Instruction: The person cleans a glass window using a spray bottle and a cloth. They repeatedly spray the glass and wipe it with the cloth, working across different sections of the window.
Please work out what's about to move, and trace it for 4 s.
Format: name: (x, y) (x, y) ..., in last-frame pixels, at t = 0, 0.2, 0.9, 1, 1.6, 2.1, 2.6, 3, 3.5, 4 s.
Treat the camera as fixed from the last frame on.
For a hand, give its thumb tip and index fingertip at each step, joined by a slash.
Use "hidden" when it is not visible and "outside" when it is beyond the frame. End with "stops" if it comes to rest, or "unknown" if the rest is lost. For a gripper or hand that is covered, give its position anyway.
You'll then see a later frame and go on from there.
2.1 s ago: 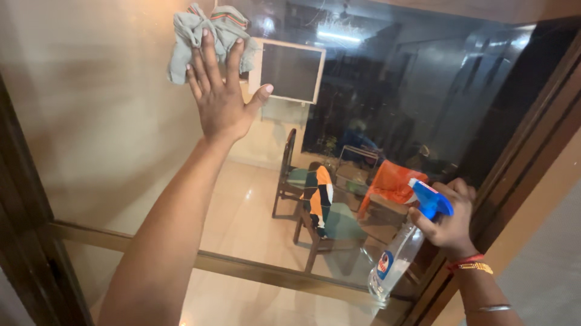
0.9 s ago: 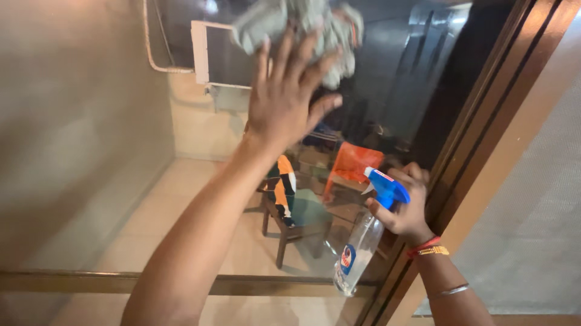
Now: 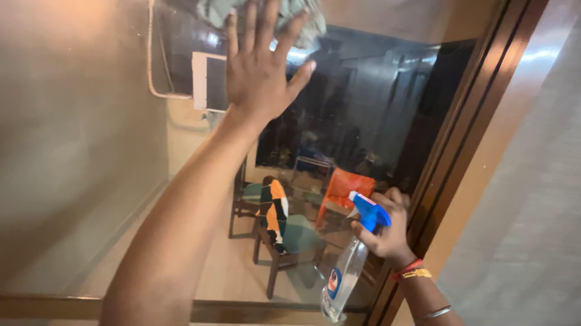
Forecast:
grey cloth with orange stripe: (265, 16) (262, 23) (268, 37) (268, 40) (267, 36) (267, 31) (266, 31) (265, 32) (265, 31) (267, 37)
clear spray bottle with blue trigger head: (351, 258) (351, 258) (373, 200) (388, 167) (434, 121) (429, 120) (430, 121) (431, 121) (426, 126) (409, 170)
left hand: (313, 74)/(308, 24) (308, 68)/(302, 14) (306, 74)/(307, 28) (306, 78)/(306, 32) (303, 80)/(304, 38) (296, 82)/(299, 48) (296, 80)/(298, 50) stops
right hand: (354, 229)/(362, 215) (352, 230)/(360, 218) (385, 158)/(389, 161) (398, 119)/(404, 121) (426, 56)/(426, 47) (436, 47)/(442, 41) (441, 43)/(457, 32) (446, 59)/(445, 52) (445, 61)/(443, 56) (421, 113)/(423, 125)

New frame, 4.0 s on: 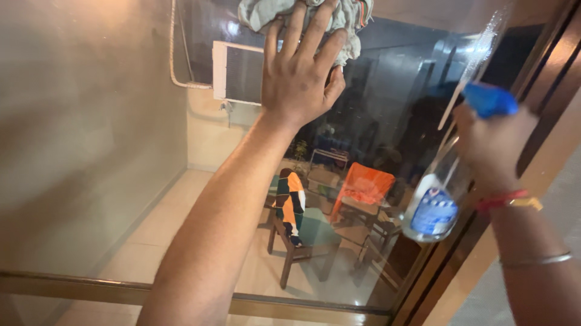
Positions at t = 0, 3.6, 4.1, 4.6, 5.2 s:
grey cloth with orange stripe: (309, 18) hidden hidden hidden (482, 102)
clear spray bottle with blue trigger head: (449, 169) (408, 273) stops
right hand: (467, 108)/(468, 121) (407, 245)/(408, 240) stops

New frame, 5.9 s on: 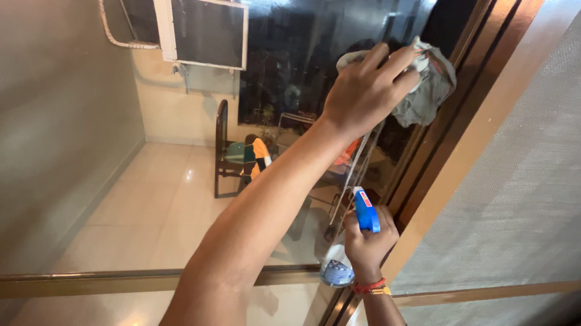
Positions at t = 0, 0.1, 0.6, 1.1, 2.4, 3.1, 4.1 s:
grey cloth with orange stripe: (413, 80) (409, 88) (401, 114) (393, 142) (352, 195) (315, 237) (266, 251)
clear spray bottle with blue trigger head: (348, 240) (348, 240) (348, 243) (349, 245) (348, 255) (350, 258) (352, 253)
left hand: (403, 75)/(402, 76) (402, 83)/(399, 84) (394, 110)/(391, 112) (386, 141)/(383, 141) (344, 201)/(345, 199) (316, 253)/(320, 250) (265, 270)/(270, 259)
right hand: (354, 213)/(358, 214) (354, 213)/(357, 212) (354, 215)/(356, 210) (355, 220)/(356, 218) (354, 240)/(357, 232) (354, 235)/(355, 228) (354, 223)/(355, 219)

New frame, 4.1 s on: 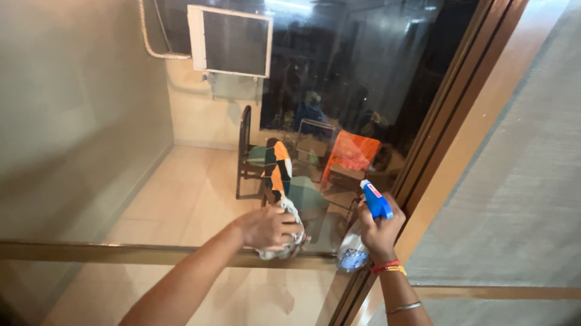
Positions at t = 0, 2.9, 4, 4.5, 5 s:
grey cloth with orange stripe: (285, 231) outside (256, 83) (321, 58) (336, 77)
clear spray bottle with blue trigger head: (362, 229) (350, 227) (354, 224) stops
left hand: (284, 247)/(289, 238) outside (259, 82)/(263, 61) (328, 52)/(330, 26) (344, 83)/(353, 56)
right hand: (364, 203)/(365, 199) (357, 198)/(357, 194) (356, 197)/(355, 196) (357, 196)/(357, 193) (356, 195)/(355, 191)

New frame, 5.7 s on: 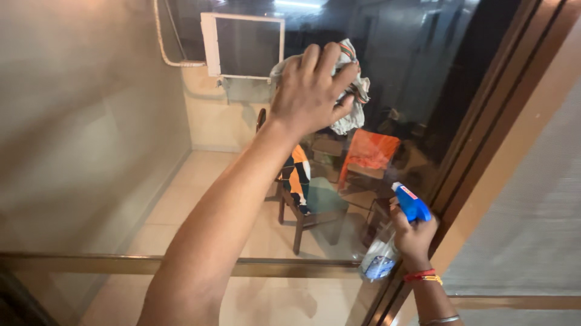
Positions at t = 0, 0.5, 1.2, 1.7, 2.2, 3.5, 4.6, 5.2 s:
grey cloth with orange stripe: (333, 85) (288, 99) (267, 104) (241, 98) (244, 111) (233, 109) (234, 113) (130, 78)
clear spray bottle with blue trigger head: (389, 236) (388, 238) (388, 237) (389, 237) (388, 237) (374, 206) (284, 246) (291, 274)
left hand: (349, 97)/(351, 63) (299, 107)/(301, 81) (278, 114)/(278, 91) (256, 105)/(244, 89) (254, 109)/(244, 93) (249, 112)/(239, 99) (249, 117)/(238, 101) (147, 84)/(113, 61)
right hand: (396, 208)/(395, 201) (396, 209)/(395, 202) (397, 209)/(396, 204) (395, 208)/(395, 202) (395, 207)/(394, 201) (384, 162)/(388, 167) (268, 213)/(275, 202) (274, 250)/(279, 235)

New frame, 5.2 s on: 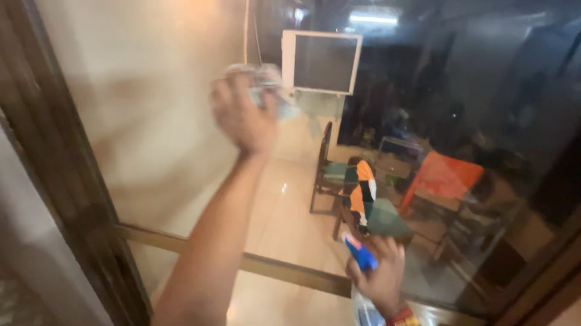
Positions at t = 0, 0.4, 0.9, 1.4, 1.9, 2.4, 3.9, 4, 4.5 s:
grey cloth with orange stripe: (260, 91) (217, 132) (219, 136) (253, 167) (324, 125) (346, 96) (311, 118) (281, 115) (245, 131)
clear spray bottle with blue trigger head: (366, 288) (365, 270) (379, 216) (372, 222) (360, 227) (344, 238) (338, 251) (340, 256) (338, 234)
left hand: (270, 96)/(251, 77) (221, 130)/(205, 119) (220, 132)/(205, 123) (263, 170)/(260, 151) (336, 131)/(337, 109) (360, 93)/(354, 72) (321, 121)/(320, 100) (293, 119)/(287, 98) (257, 130)/(246, 121)
right hand: (351, 260)/(357, 246) (375, 237)/(389, 233) (399, 160)/(412, 161) (389, 174)/(403, 179) (365, 190)/(380, 187) (332, 209)/(341, 199) (330, 220)/(342, 212) (331, 226)/(344, 220) (347, 199)/(359, 201)

